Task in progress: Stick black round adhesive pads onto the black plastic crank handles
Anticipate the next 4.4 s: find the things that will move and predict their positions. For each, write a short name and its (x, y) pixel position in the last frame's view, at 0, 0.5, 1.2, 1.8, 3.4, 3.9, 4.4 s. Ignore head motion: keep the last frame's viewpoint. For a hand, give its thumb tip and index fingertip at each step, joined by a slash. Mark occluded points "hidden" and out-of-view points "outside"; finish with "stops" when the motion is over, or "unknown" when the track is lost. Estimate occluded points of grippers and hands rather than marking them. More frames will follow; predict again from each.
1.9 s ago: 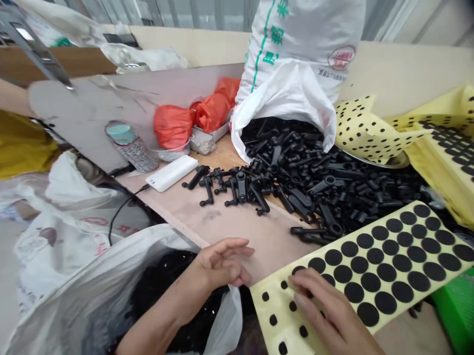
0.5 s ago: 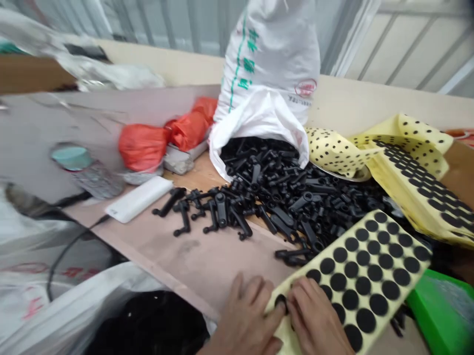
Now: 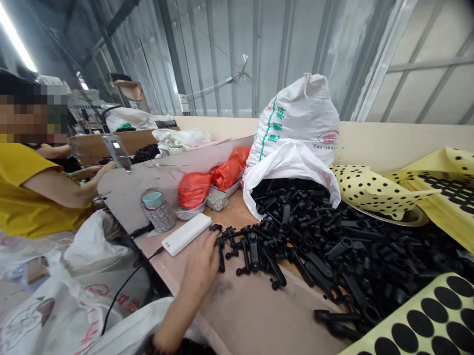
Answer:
black plastic crank handle: (214, 230) (213, 235) outside outside hidden hidden hidden
black plastic crank handle: (221, 254) (221, 254) (221, 254) (221, 254) (221, 254) (224, 256) (220, 266)
left hand: (217, 248)/(222, 234) (223, 230)/(225, 227) outside outside unknown

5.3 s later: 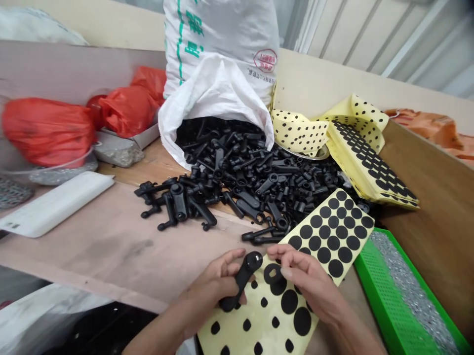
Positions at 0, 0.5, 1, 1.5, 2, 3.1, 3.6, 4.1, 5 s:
black plastic crank handle: (241, 280) (256, 276) (252, 277) (255, 279) (256, 286) (252, 285) hidden hidden hidden
black round adhesive pad: (273, 274) (269, 272) (265, 276) (270, 275) (269, 280) (262, 277) hidden hidden hidden
left hand: (244, 288)/(252, 254) (257, 292)/(266, 262) (251, 292)/(263, 260) (249, 293)/(264, 262) (251, 299)/(268, 269) (259, 282)/(263, 275) unknown
right hand: (283, 269)/(287, 277) (279, 268)/(285, 276) (276, 274)/(282, 283) (281, 279)/(286, 287) (280, 281)/(286, 288) (270, 279)/(277, 291) (289, 279)/(285, 283) (285, 282)/(282, 281) (290, 287)/(279, 295)

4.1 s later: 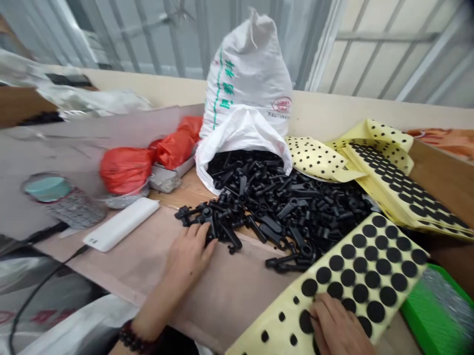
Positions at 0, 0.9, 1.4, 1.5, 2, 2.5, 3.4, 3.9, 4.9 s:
black plastic crank handle: (210, 225) (212, 230) (229, 261) (229, 261) (229, 261) (227, 287) (277, 299) (282, 314) (281, 317)
black round adhesive pad: (307, 321) (305, 317) (306, 317) (306, 316) (306, 323) (319, 316) (310, 302) (303, 312) (295, 313)
left hand: (213, 235)/(209, 224) (220, 229)/(212, 227) (252, 318)/(279, 315) (283, 338)/(304, 329) (257, 296)/(266, 284) (233, 276)/(230, 250) (279, 304)/(274, 280) (292, 325)/(294, 300) (281, 326)/(295, 301)
right hand: (313, 316)/(310, 314) (320, 321)/(308, 329) (317, 311)/(313, 323) (317, 311)/(313, 321) (319, 338)/(309, 341) (331, 315)/(335, 330) (322, 305)/(326, 316) (317, 313)/(321, 324) (308, 314)/(313, 326)

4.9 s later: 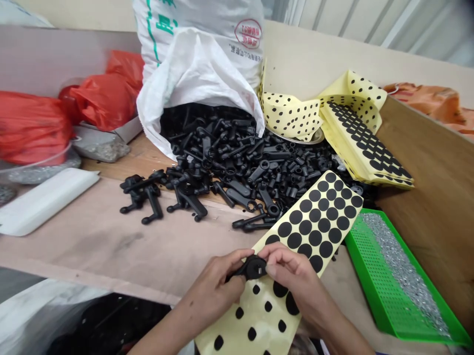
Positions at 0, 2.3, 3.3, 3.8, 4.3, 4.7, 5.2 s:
black plastic crank handle: (153, 203) (144, 193) hidden hidden (261, 282) (259, 283) (256, 283)
black round adhesive pad: (280, 288) hidden (281, 287) (292, 309) (280, 282) (276, 280) (273, 279)
left hand: (241, 280)/(258, 257) (162, 205)/(159, 194) unknown

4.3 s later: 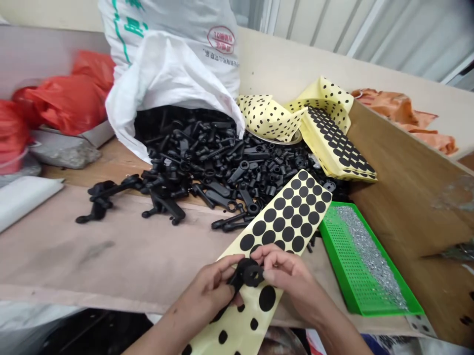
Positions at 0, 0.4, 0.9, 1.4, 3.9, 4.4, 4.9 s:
black plastic crank handle: (97, 206) (97, 206) (97, 206) (97, 206) (117, 237) (243, 303) (252, 300)
black round adhesive pad: (267, 298) (267, 298) (267, 298) (267, 298) (263, 307) (261, 297) (263, 301)
left hand: (240, 291)/(249, 259) (238, 295)/(252, 260) (234, 296)/(250, 261) (239, 292)/(252, 263) (129, 227)/(129, 211) (249, 292)/(246, 262) (252, 291)/(252, 264)
right hand: (263, 274)/(268, 281) (260, 273)/(265, 281) (258, 272)/(264, 278) (254, 274)/(260, 281) (275, 304)/(274, 317) (272, 293)/(267, 304) (272, 307)/(263, 315)

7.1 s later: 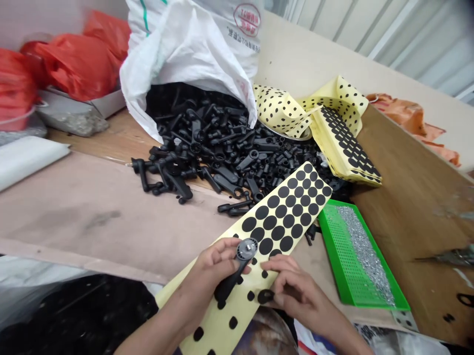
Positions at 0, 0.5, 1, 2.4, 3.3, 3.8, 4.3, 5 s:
black plastic crank handle: (235, 270) (250, 265) (248, 264) (237, 260) hidden hidden hidden hidden
black round adhesive pad: (265, 296) (268, 261) (268, 263) (252, 256) hidden hidden hidden hidden
left hand: (245, 258)/(246, 244) (255, 268)/(257, 250) (248, 272)/(257, 248) (245, 258)/(247, 248) unknown
right hand: (277, 292)/(281, 302) (281, 260)/(283, 269) (278, 262)/(283, 266) (269, 249)/(261, 256) (268, 248)/(263, 253) (272, 247)/(267, 246) (274, 245)/(268, 248) (272, 241)/(269, 241)

